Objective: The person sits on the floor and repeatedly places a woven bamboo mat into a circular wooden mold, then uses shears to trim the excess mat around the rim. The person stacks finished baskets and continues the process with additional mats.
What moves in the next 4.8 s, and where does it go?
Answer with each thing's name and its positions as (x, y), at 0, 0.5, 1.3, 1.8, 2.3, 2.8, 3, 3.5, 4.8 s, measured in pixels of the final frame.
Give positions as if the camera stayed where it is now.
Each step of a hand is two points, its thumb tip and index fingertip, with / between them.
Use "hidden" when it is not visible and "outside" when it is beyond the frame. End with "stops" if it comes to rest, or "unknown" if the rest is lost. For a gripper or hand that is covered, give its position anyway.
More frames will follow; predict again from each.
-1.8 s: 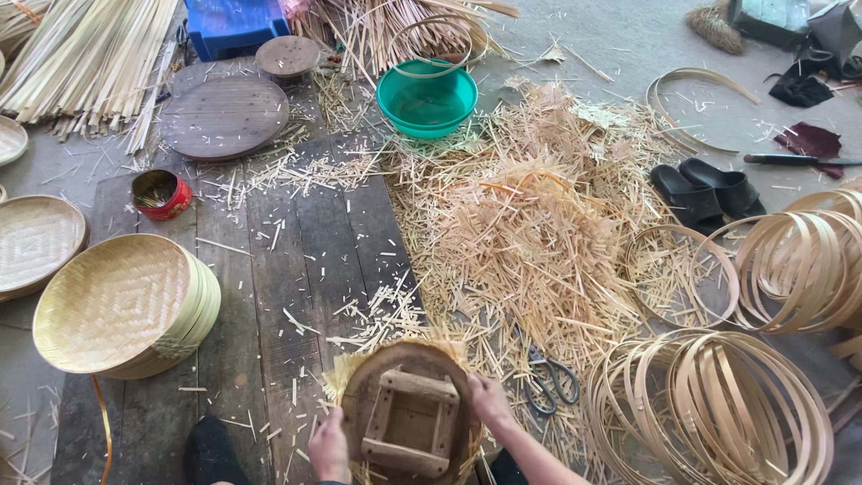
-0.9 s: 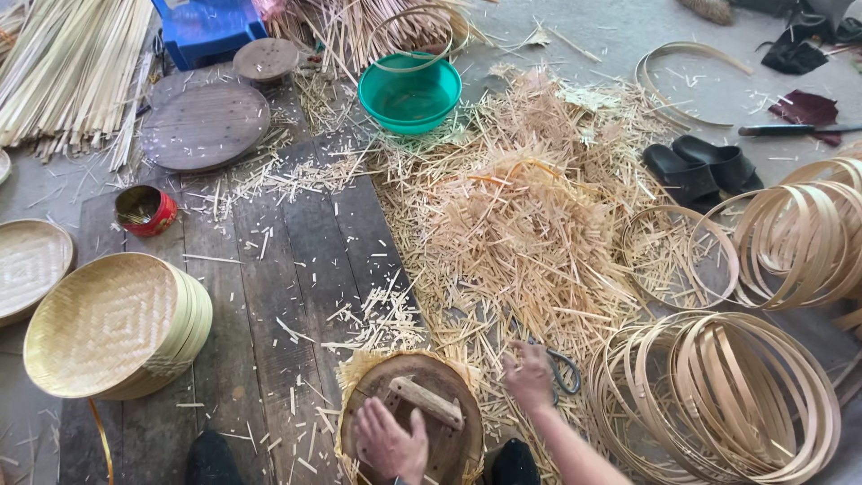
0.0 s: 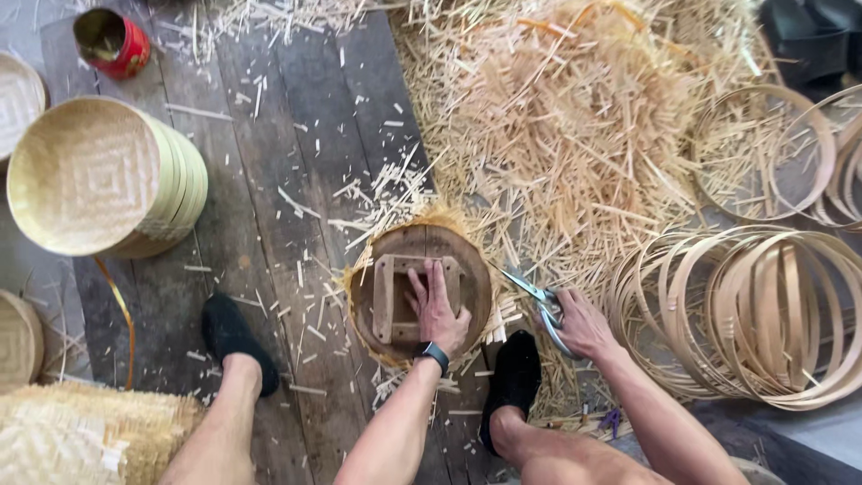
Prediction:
round wooden mold: (420, 292) (418, 303) (415, 314) (412, 320) (412, 321) (414, 322) (410, 324) (411, 281) (410, 255)
metal shears: (541, 299) (516, 284) (510, 278) (504, 278) (496, 276) (484, 268) (484, 269) (508, 240) (505, 213)
round woven bamboo basket: (422, 290) (417, 300) (417, 315) (412, 321) (412, 321) (414, 322) (410, 324) (411, 281) (410, 255)
left hand: (464, 311)/(434, 261) (459, 323)/(430, 272) (435, 361)/(452, 305) (455, 327)/(400, 302) (458, 348)/(421, 296) (450, 364)/(429, 302) (438, 365)/(430, 304) (432, 322)/(431, 274) (454, 285)/(434, 227)
right hand: (536, 317)/(560, 301) (522, 290)/(539, 288) (522, 287)/(536, 279) (514, 285)/(528, 268) (501, 282)/(522, 267) (500, 277)/(510, 249) (509, 270)/(505, 252) (517, 243)/(520, 232) (518, 224)/(524, 213)

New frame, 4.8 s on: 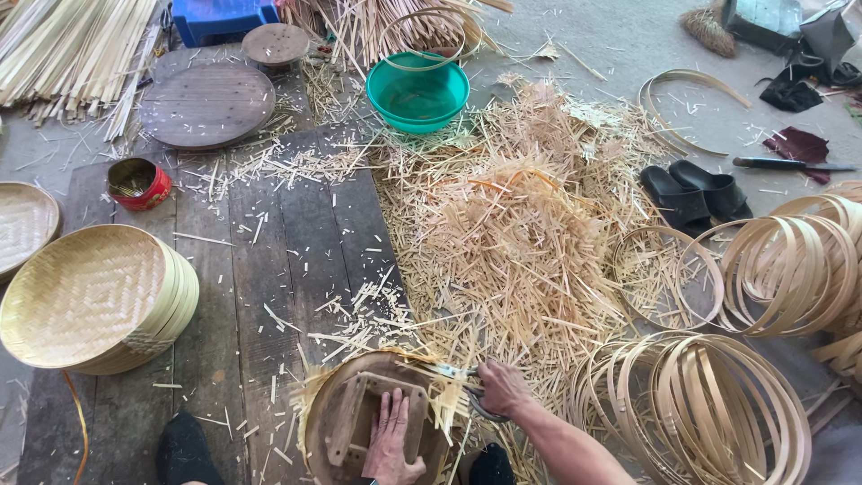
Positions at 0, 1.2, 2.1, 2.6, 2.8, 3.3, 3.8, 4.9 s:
round wooden mold: (377, 423) (372, 432) (383, 466) (385, 480) (383, 484) (380, 481) (390, 455) (387, 433)
metal shears: (466, 377) (440, 360) (424, 379) (413, 390) (430, 400) (434, 372) (515, 332) (515, 332)
round woven bamboo basket: (377, 423) (372, 430) (383, 466) (385, 480) (383, 484) (380, 481) (390, 455) (387, 433)
left hand: (421, 457)/(401, 392) (432, 425)/(382, 398) outside/(406, 447) outside/(412, 470) outside outside (419, 388)/(413, 386) (345, 388)/(333, 390)
right hand: (480, 389)/(485, 378) (452, 388)/(457, 363) (460, 419)/(467, 393) (455, 424)/(465, 395) (476, 433)/(489, 422) (476, 403)/(489, 401) (453, 434)/(453, 439) (454, 430)/(458, 433)

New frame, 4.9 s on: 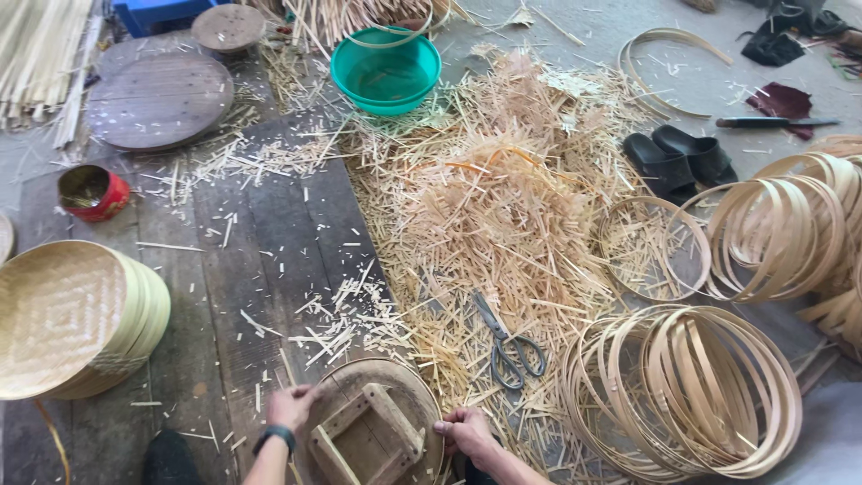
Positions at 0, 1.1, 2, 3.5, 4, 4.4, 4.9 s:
round wooden mold: (368, 431) (368, 401) (421, 378) (362, 439) stops
round woven bamboo basket: (368, 431) (368, 401) (412, 371) (373, 437) (350, 416) (178, 314) outside
left hand: (323, 387)/(310, 388) (352, 439)/(351, 454) (439, 430)/(398, 382) (299, 399)/(292, 409) (424, 476)/(418, 440) (173, 423)/(187, 403) (41, 398)/(55, 373)
right hand: (437, 424)/(441, 426) (436, 392)/(440, 392) (464, 352)/(427, 347) (479, 456)/(464, 464) (456, 472)/(457, 460) (453, 466)/(453, 460) (439, 469)/(445, 462)

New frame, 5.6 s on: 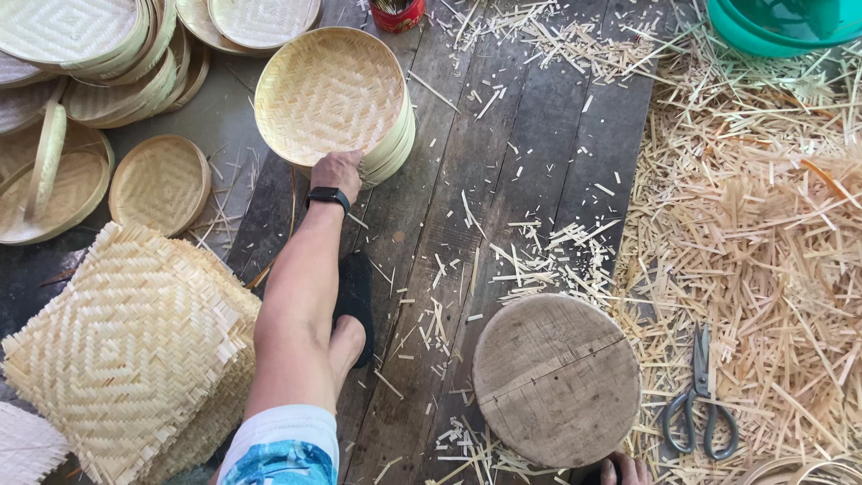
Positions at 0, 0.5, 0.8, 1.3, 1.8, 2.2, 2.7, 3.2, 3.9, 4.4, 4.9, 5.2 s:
round woven bamboo basket: (330, 97) (310, 100) stops
square woven bamboo mat: (114, 350) (114, 350) (100, 361) (98, 367) (123, 338) (37, 312) (41, 320) (128, 307) (491, 324) (520, 368) (537, 368) (557, 373)
left hand: (349, 166)/(360, 158) (314, 193)/(314, 160) (218, 384)/(160, 338) (220, 356)/(214, 361) (242, 351)/(236, 338) (79, 335)/(88, 345) (77, 334)/(88, 328) (196, 345)/(194, 345) (468, 402)/(463, 414) (453, 353)/(441, 341) (474, 371)/(459, 379) (512, 418)/(505, 427)
right hand: (602, 445)/(609, 441) (625, 436)/(629, 431) (583, 406)/(568, 421) (553, 416)/(541, 415) (565, 411)/(552, 410) (565, 413)/(551, 411) (569, 413)/(553, 410) (572, 413)/(554, 411) (641, 420)/(606, 409) (592, 416)/(608, 406) (515, 421)/(525, 379) (513, 425)/(523, 383)

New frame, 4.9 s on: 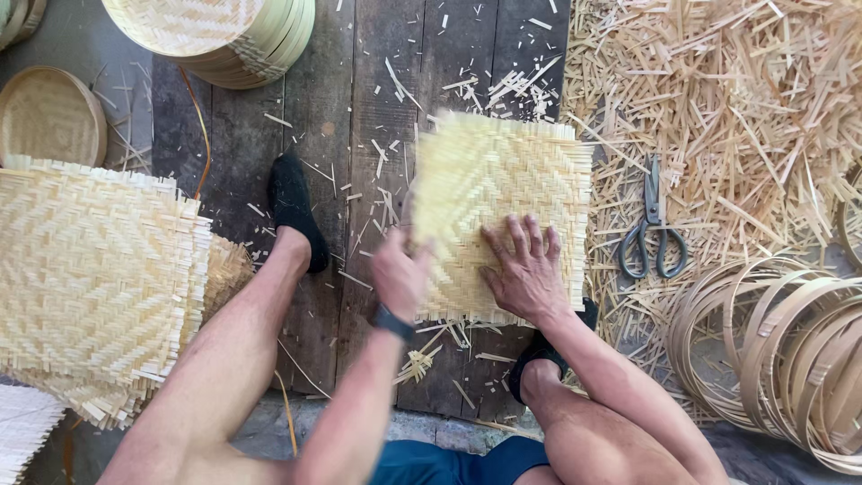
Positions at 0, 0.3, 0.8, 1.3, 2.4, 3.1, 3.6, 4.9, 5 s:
square woven bamboo mat: (498, 216) (521, 215) (477, 214) (466, 203) (485, 213) stops
bamboo hoop: hidden hidden hidden outside (570, 269) (490, 232) (476, 223) stops
left hand: (432, 234)/(418, 246) (475, 270)/(470, 279) (412, 224)/(391, 223) (401, 208)/(360, 179) (419, 188)/(418, 229) (378, 200)/(386, 198) (393, 214)/(385, 204) (423, 175)/(409, 147) (483, 150)/(471, 115)
right hand: (483, 271)/(487, 229) (482, 275)/(486, 233) (542, 259)/(564, 221) (820, 388)/(821, 385) (773, 201)/(755, 187) (595, 224)/(603, 212) (564, 223)/(569, 206) (491, 244)/(518, 205) (437, 301)/(450, 245)

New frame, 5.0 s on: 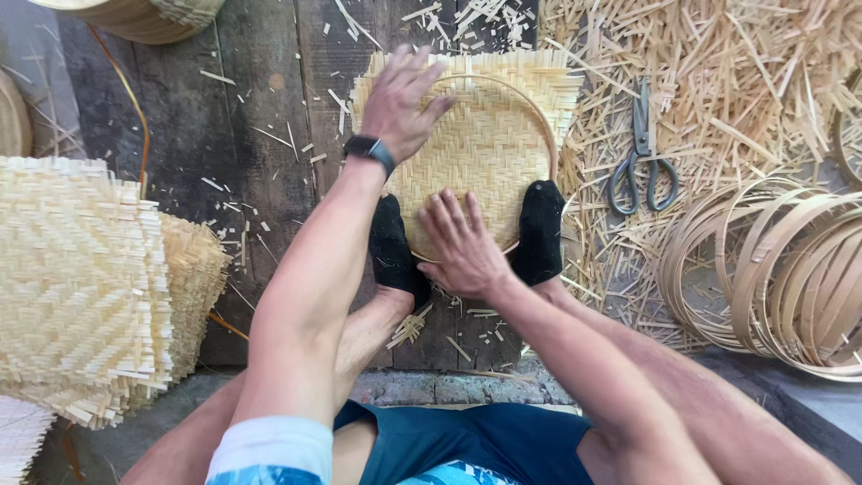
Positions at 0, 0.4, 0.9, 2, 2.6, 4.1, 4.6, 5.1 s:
metal shears: (642, 152) (642, 152) (642, 152) (642, 152) (642, 152) (602, 238) (565, 207) (560, 189)
square woven bamboo mat: (465, 159) (476, 178) (463, 197) (462, 196) (450, 201) (462, 208) (459, 207) (455, 211)
bamboo hoop: (466, 168) (473, 178) (463, 194) (461, 197) (450, 202) stops
left hand: (457, 94)/(440, 56) (452, 92)/(458, 88) (453, 103)/(440, 119) (382, 112)/(377, 119) (358, 166)/(372, 179) (516, 219)/(469, 164) (511, 233)/(475, 169) (492, 250)/(485, 177)
right hand: (426, 261)/(433, 202) (428, 224)/(427, 190) (488, 87)/(487, 93) (560, 120)/(572, 121) (545, 213)/(548, 210) (587, 248)/(605, 252) (563, 221)/(579, 216) (553, 201)/(580, 187)

